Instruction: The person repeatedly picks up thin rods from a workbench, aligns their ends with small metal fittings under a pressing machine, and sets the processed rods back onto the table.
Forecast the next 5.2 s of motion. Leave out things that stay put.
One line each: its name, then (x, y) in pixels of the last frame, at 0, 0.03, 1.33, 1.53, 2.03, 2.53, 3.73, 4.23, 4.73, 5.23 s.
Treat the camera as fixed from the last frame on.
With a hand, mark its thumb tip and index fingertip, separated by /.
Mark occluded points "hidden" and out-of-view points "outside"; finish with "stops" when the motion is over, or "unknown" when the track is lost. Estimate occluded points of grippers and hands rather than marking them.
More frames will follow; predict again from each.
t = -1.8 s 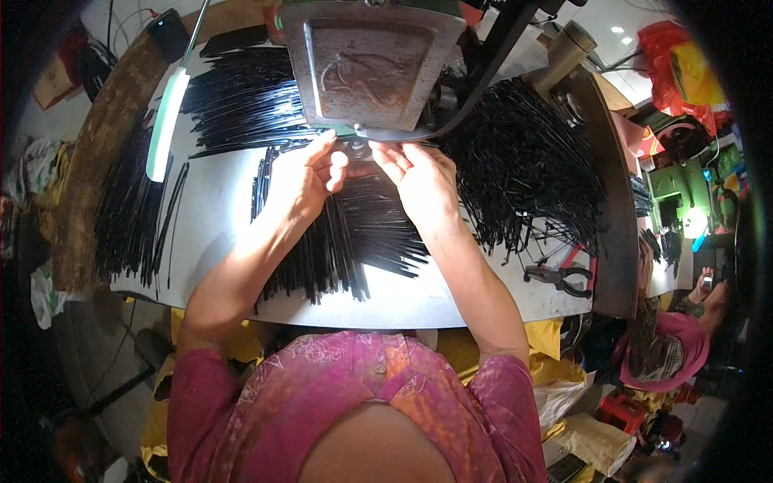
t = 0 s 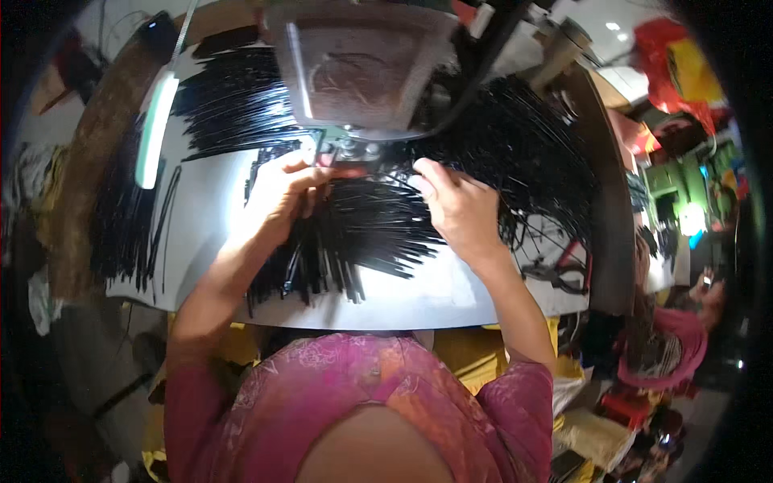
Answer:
black folding umbrella rib: (304, 215) (303, 215) (311, 214) (307, 215) (317, 215) (316, 214) hidden (181, 217) stops
thin black tipped rod: (465, 208) (451, 204) (402, 218) (392, 230) (369, 224) (358, 225) hidden hidden hidden hidden
black channel rod: hidden hidden hidden hidden hidden hidden hidden (372, 200) (306, 199) (305, 176)
thin black link wire: hidden hidden hidden hidden hidden hidden hidden (518, 229) (430, 181) (396, 168)
left hand: (324, 170)/(322, 175) (325, 172)/(322, 175) (336, 173)/(339, 165) (331, 175)/(322, 186) (349, 166)/(338, 178) (345, 166)/(337, 175) (234, 196)/(230, 160) (369, 200)/(378, 190) (346, 178)/(344, 175) (322, 158)/(327, 152)
right hand: (427, 187)/(428, 173) (405, 186)/(407, 171) (364, 155)/(358, 161) (368, 167)/(361, 172) (356, 156)/(351, 162) (351, 156)/(347, 162) (505, 200)/(506, 187) (518, 209)/(519, 211) (406, 174)/(400, 168) (366, 158)/(361, 167)

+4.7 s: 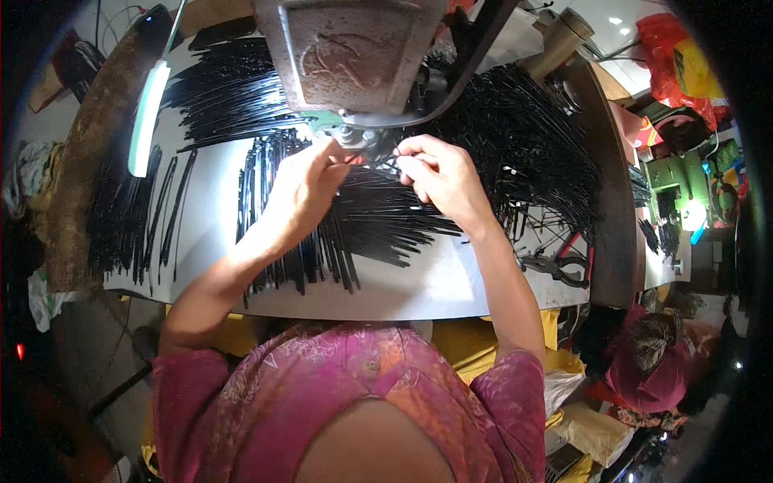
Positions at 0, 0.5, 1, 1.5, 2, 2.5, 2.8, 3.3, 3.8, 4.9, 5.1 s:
black channel rod: (302, 187) (301, 165) (301, 163) (301, 162) (381, 167) (410, 155) (413, 141) (400, 134) (401, 133) (341, 178) (335, 139)
thin black link wire: (429, 169) (393, 155) (392, 155) (393, 153) hidden hidden hidden hidden hidden hidden hidden
black rod with fitting: hidden hidden hidden hidden hidden (235, 206) (278, 166) (288, 156) (292, 154) hidden hidden
left hand: (342, 166)/(341, 163) (318, 146)/(323, 139) (325, 144)/(330, 137) (322, 144)/(326, 135) (243, 182)/(234, 186) (234, 175)/(236, 185) (306, 158)/(309, 142) (324, 144)/(327, 134) (327, 144)/(330, 135) (330, 211)/(326, 209) (346, 206)/(339, 165)
right hand: (403, 161)/(398, 156) (363, 145)/(358, 155) (360, 134)/(361, 143) (360, 136)/(361, 144) (377, 136)/(369, 147) (403, 142)/(400, 147) (398, 139)/(392, 137) (388, 130)/(383, 123) (388, 131)/(382, 121) (352, 155)/(348, 158) (396, 125)/(384, 123)

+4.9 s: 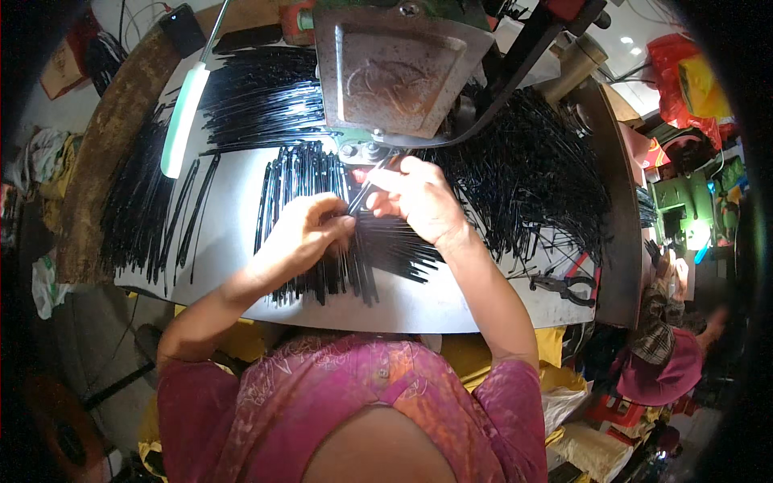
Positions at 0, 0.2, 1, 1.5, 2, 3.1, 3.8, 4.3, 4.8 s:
black channel rod: (366, 193) (360, 154) (377, 145) (371, 148) (361, 170) (336, 220) (342, 217) (343, 219) (335, 214)
thin black tipped rod: hidden hidden hidden hidden (542, 224) (427, 222) (424, 221) (418, 227) (398, 233)
left hand: (354, 224)/(349, 223) (371, 220)/(366, 181) (354, 136)/(360, 148) (346, 141)/(355, 150) (331, 152)/(339, 153) (357, 192)/(359, 151) (361, 187)/(367, 149) (363, 187)/(366, 150) (364, 177)/(345, 172)
right hand: (378, 172)/(373, 174) (420, 144)/(408, 141) (424, 149)/(412, 144) (421, 150)/(410, 150) (545, 208)/(546, 196) (386, 154)/(386, 163) (384, 149)/(377, 155) (382, 154)/(377, 161) (379, 162)/(376, 169)

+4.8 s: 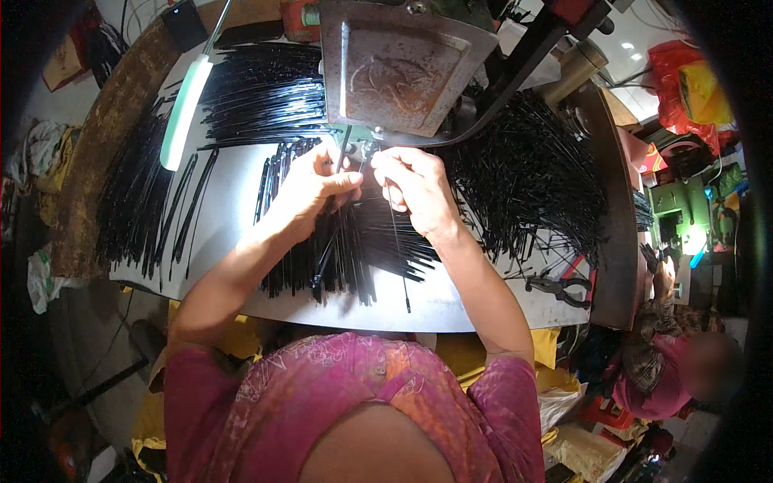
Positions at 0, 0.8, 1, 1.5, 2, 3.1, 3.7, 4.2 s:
black channel rod: (332, 211) (328, 215) (318, 211) (240, 200) (196, 200) stops
thin black tipped rod: (395, 232) (369, 223) (352, 215) hidden hidden hidden hidden hidden
black channel rod: hidden hidden hidden hidden (384, 205) (324, 170) stops
thin black link wire: hidden hidden hidden hidden (486, 164) (426, 184) (419, 155) (419, 155)
left hand: (362, 175)/(344, 169) (360, 169)/(343, 161) (355, 163)/(339, 158) (288, 187)/(291, 160) (386, 213)/(390, 203) (344, 158)/(348, 148) (347, 161)/(351, 153) (349, 160)/(355, 151)
right hand: (378, 160)/(374, 167) (370, 152)/(365, 164) (390, 174)/(387, 180) (496, 147)/(502, 146) (489, 150)/(497, 154) (397, 185)/(396, 187) (417, 144)/(410, 145) (416, 145)/(408, 143)

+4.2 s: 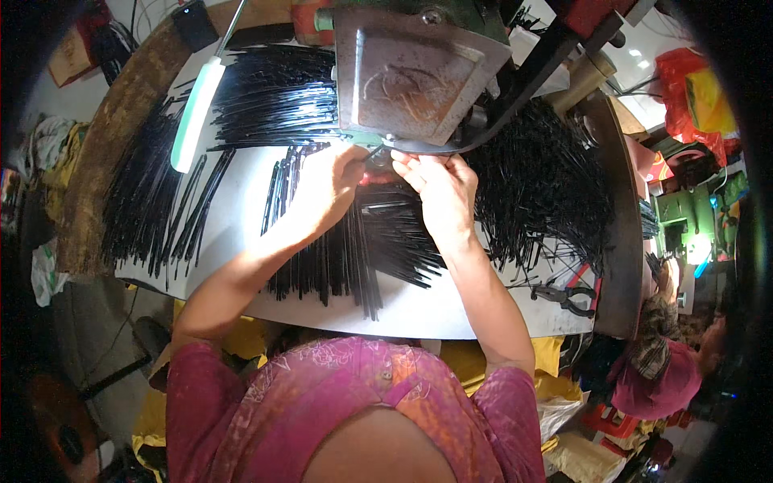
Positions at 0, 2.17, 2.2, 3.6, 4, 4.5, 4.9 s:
black channel rod: (336, 174) (415, 200) (414, 200) (410, 190) (372, 195) (381, 147) (379, 149)
black rod with fitting: hidden (309, 157) (308, 157) (331, 173) hidden hidden hidden
left hand: (359, 166)/(364, 156) (323, 177)/(313, 185) (334, 180)/(325, 187) (343, 175)/(337, 179) (364, 222)/(358, 225) (356, 139)/(362, 146) (359, 137)/(365, 147)
right hand: (426, 151)/(418, 150) (405, 164)/(409, 186) (403, 161)/(406, 183) (396, 160)/(395, 178) (381, 174)/(371, 184) (432, 147)/(416, 142) (427, 148)/(413, 144)

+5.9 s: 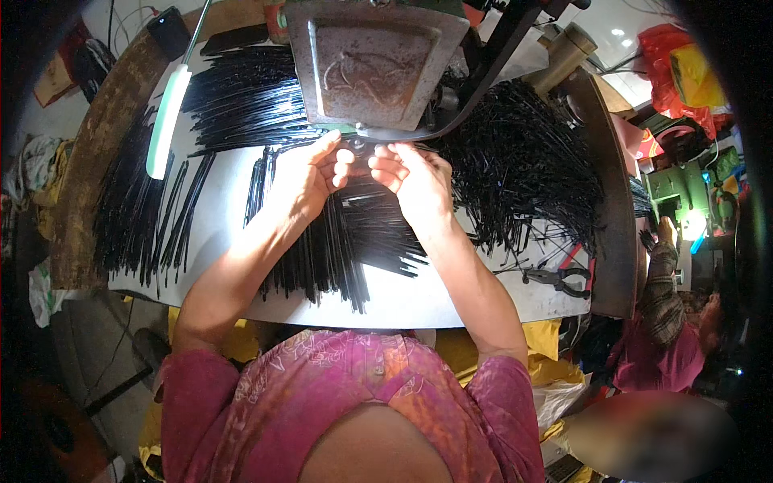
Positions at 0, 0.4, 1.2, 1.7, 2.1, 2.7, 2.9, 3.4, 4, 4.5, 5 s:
black channel rod: (358, 142) (356, 145) (348, 184) (321, 190) (309, 203) (320, 215) (322, 215) (329, 217) (363, 225) (368, 210) (355, 219)
thin black tipped rod: hidden hidden (519, 199) (508, 214) (435, 231) (417, 215) (418, 215) (418, 218) (430, 225) (410, 222) (396, 231)
left hand: (334, 133)/(341, 145) (333, 135)/(339, 144) (307, 131)/(317, 135) (309, 139)/(317, 141) (328, 171)/(334, 162) (338, 186)/(347, 149) (339, 184)/(347, 148) (344, 186)/(353, 150) (379, 182)/(390, 164) (386, 174)/(376, 175) (386, 175)/(384, 179)
right hand: (402, 141)/(390, 145) (400, 144)/(388, 147) (528, 200)/(527, 189) (501, 182)/(510, 170) (393, 176)/(393, 159) (375, 150)/(370, 156) (376, 149)/(367, 154) (371, 151)/(367, 156) (405, 140)/(401, 150) (398, 140)/(390, 148) (390, 138)/(389, 155)

